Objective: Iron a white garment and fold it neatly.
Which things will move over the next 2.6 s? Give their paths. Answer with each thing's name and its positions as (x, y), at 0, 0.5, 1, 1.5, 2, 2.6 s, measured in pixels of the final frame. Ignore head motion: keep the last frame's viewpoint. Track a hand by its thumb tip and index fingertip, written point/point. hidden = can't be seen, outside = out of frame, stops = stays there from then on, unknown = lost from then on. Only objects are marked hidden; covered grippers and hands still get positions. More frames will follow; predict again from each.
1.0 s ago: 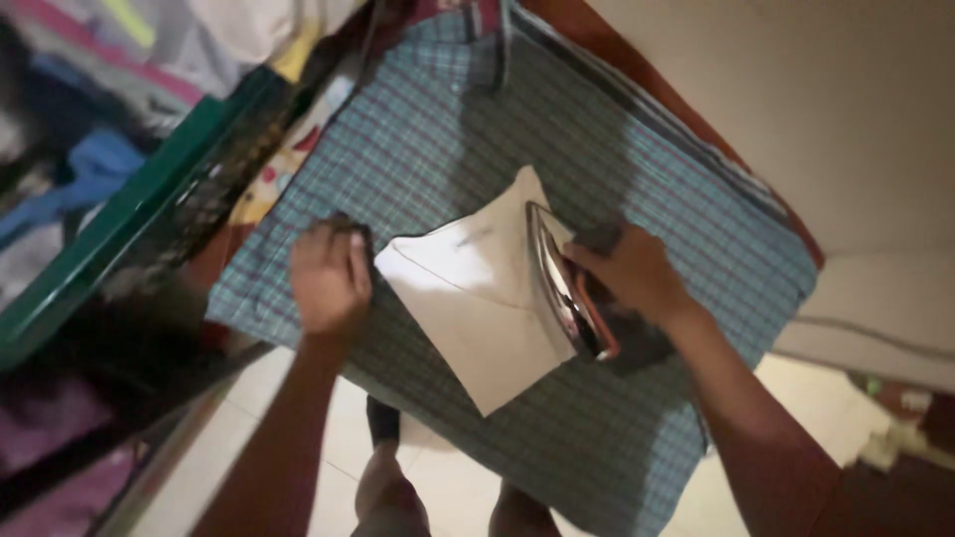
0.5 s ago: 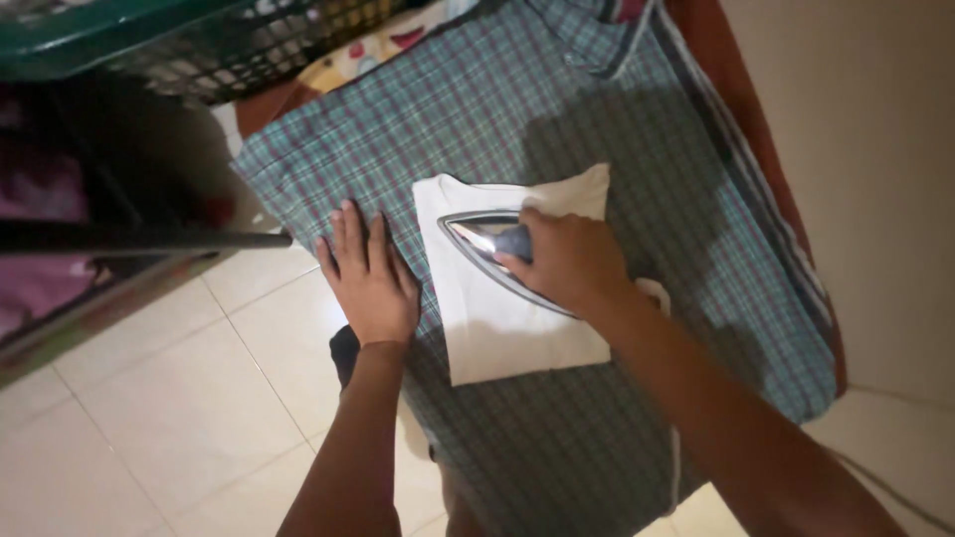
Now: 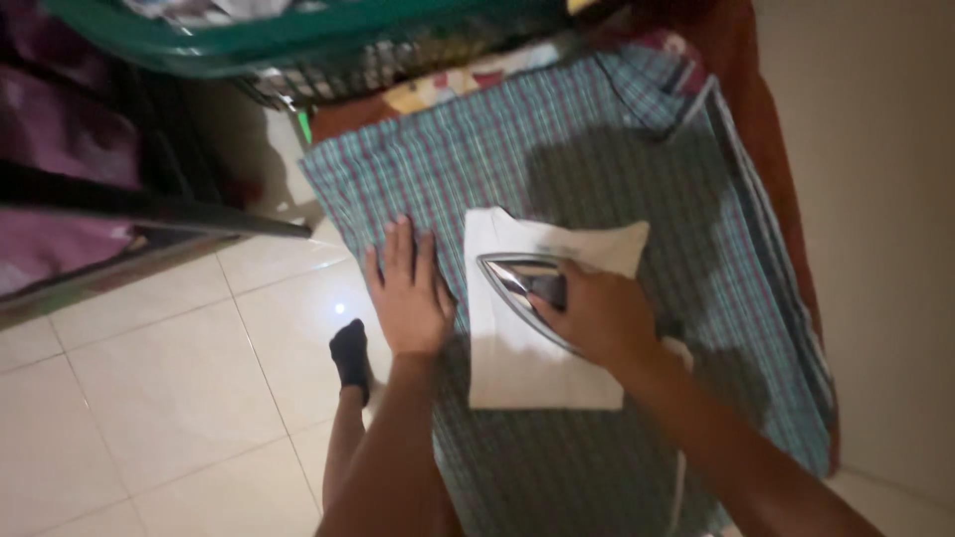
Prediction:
clothes iron: (540, 295) (542, 288) (595, 259) (636, 253) (625, 336) (716, 362)
left hand: (430, 269)/(425, 231) (428, 270)/(422, 228) (428, 269)/(422, 229) (428, 267)/(424, 230) (429, 264)/(426, 227) (478, 328)/(449, 310)
right hand: (531, 301)/(560, 265) (521, 275)/(556, 251) (588, 226)/(635, 248) (635, 214)/(658, 223) (632, 314)/(664, 324) (699, 390)/(723, 378)

